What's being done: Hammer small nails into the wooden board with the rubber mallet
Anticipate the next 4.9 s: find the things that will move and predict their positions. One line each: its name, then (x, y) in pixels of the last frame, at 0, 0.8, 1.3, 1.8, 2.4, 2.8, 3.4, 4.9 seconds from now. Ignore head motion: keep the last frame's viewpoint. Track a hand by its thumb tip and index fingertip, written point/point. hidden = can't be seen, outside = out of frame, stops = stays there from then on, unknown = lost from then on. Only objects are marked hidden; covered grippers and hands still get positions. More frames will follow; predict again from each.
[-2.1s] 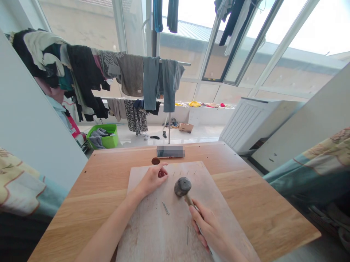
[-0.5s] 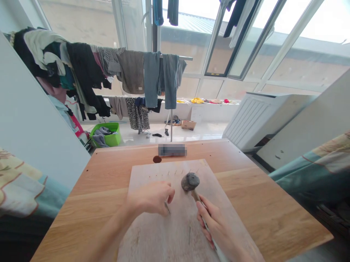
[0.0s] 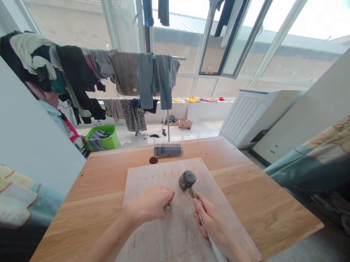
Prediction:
rubber mallet: (195, 200) (195, 201) (195, 201) (195, 200) (182, 172) (181, 179) (193, 201) (189, 189)
small metal nail: (167, 206) (159, 173) (160, 173) (160, 173) (159, 174) stops
small metal nail: (166, 208) (166, 208) (166, 208) (166, 208) (166, 208) (166, 208) hidden (153, 175)
left hand: (161, 209)/(166, 209) (156, 175)/(159, 174) (157, 174)/(160, 173) (158, 175)/(160, 172) (158, 175)/(160, 165) (158, 176)/(161, 166) (169, 204)/(180, 205) (152, 176)/(154, 172)
right hand: (190, 199)/(188, 197) (190, 198)/(188, 195) (190, 198)/(188, 195) (189, 199)/(188, 199) (177, 168)/(169, 164) (175, 173)/(170, 173) (187, 199)/(184, 199) (182, 186)/(178, 186)

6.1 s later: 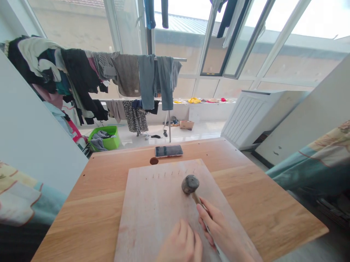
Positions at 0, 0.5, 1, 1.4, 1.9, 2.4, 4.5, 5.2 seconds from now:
rubber mallet: (199, 204) (199, 204) (199, 204) (200, 204) (189, 200) (161, 184) (220, 207) (220, 207)
pale wooden board: (174, 210) (174, 210) (174, 210) (174, 210) (174, 210) (174, 210) (237, 199) (201, 204)
small metal nail: hidden hidden (145, 176) (146, 178) (146, 178) (145, 178) hidden (166, 178)
left hand: (197, 242)/(196, 233) (194, 237)/(194, 242) (144, 175)/(145, 175) (143, 178)/(146, 177) (144, 178)/(147, 173) (144, 178)/(147, 172) (223, 235)/(216, 213) (166, 178)/(167, 171)
right hand: (195, 204)/(191, 200) (194, 204)/(191, 199) (194, 204)/(191, 199) (195, 204)/(192, 200) (182, 199)/(180, 200) (152, 178)/(148, 178) (291, 204)/(286, 200) (199, 164)/(198, 159)

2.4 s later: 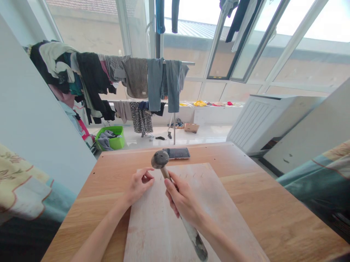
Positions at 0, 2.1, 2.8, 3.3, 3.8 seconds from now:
rubber mallet: (171, 186) (231, 214) stops
pale wooden board: (182, 213) (248, 206) (210, 209) stops
small metal nail: (173, 177) (173, 177) (173, 177) (173, 177) (188, 176)
small metal nail: (161, 178) (161, 178) (161, 178) (178, 178) hidden
small metal nail: (154, 179) hidden (176, 180) hidden hidden
left hand: (153, 179)/(155, 173) (234, 243)/(227, 219) (175, 180)/(175, 173) (181, 178)/(181, 178) (188, 177)/(190, 177)
right hand: (163, 180)/(158, 179) (308, 216)/(302, 211) (208, 168)/(206, 163) (202, 171)/(200, 166) (195, 175)/(193, 170)

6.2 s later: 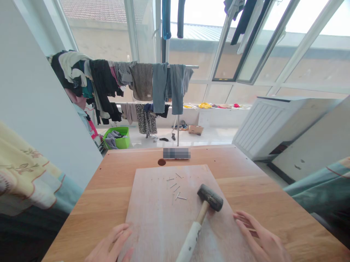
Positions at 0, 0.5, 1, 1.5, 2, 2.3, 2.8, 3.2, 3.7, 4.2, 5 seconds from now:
rubber mallet: (201, 216) (217, 217) (235, 213) (236, 214) (238, 209) (330, 181) (235, 193) (233, 207) (228, 210) (227, 209) (215, 193)
pale wooden board: (178, 215) (184, 209) stops
small metal nail: (179, 175) (192, 177) (205, 172) (206, 174) stops
small metal nail: (170, 180) (170, 180) (170, 180) (170, 180) (170, 180) (170, 180) (170, 180) (177, 179) (187, 177) (198, 175) (198, 176)
right hand: (238, 222)/(234, 216) (211, 216)/(213, 223) (236, 216)/(235, 206) (234, 214)/(229, 208) (236, 208)/(230, 208) (319, 175)/(292, 166) (231, 183)/(224, 178) (232, 203)/(226, 196) (227, 209)/(223, 201) (225, 208)/(224, 200) (216, 190)/(210, 182)

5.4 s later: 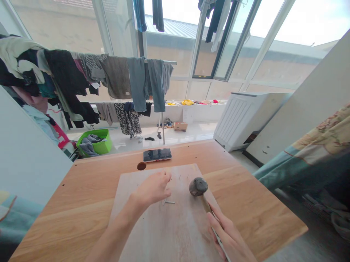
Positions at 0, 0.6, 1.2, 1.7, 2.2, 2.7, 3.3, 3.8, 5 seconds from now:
rubber mallet: (207, 207) (206, 208) (206, 208) (203, 204) (186, 195) (201, 208) (200, 207) hidden (196, 206)
small metal nail: (164, 198) (164, 198) hidden hidden hidden hidden (164, 176) (165, 178) (164, 180)
left hand: (166, 189)/(171, 186) (168, 179)/(171, 178) (171, 178)/(173, 178) (171, 179)/(173, 177) (169, 180)/(175, 174) (158, 195)/(164, 197) (163, 177)/(166, 176) (163, 179)/(167, 176) (165, 205)/(172, 209)
right hand: (207, 210)/(203, 201) (204, 211)/(200, 202) (205, 211)/(202, 202) (201, 207)/(197, 197) (182, 194)/(178, 187) (201, 213)/(198, 204) (199, 210)/(194, 204) unknown

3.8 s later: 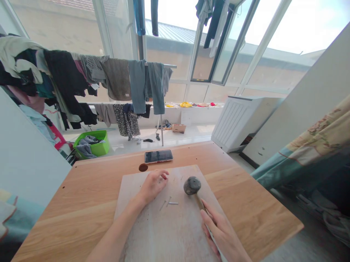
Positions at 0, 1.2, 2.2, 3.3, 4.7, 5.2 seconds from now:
rubber mallet: hidden (198, 206) (198, 206) (203, 207) (200, 207) (172, 196)
small metal nail: (168, 202) hidden (160, 181) hidden hidden hidden
small metal nail: (174, 203) (174, 203) (174, 203) hidden (154, 182) (153, 183)
left hand: (165, 180)/(169, 177) (169, 206)/(175, 210) (158, 182)/(160, 182) (177, 200)/(179, 196) (152, 185)/(156, 182) (151, 185)/(156, 178)

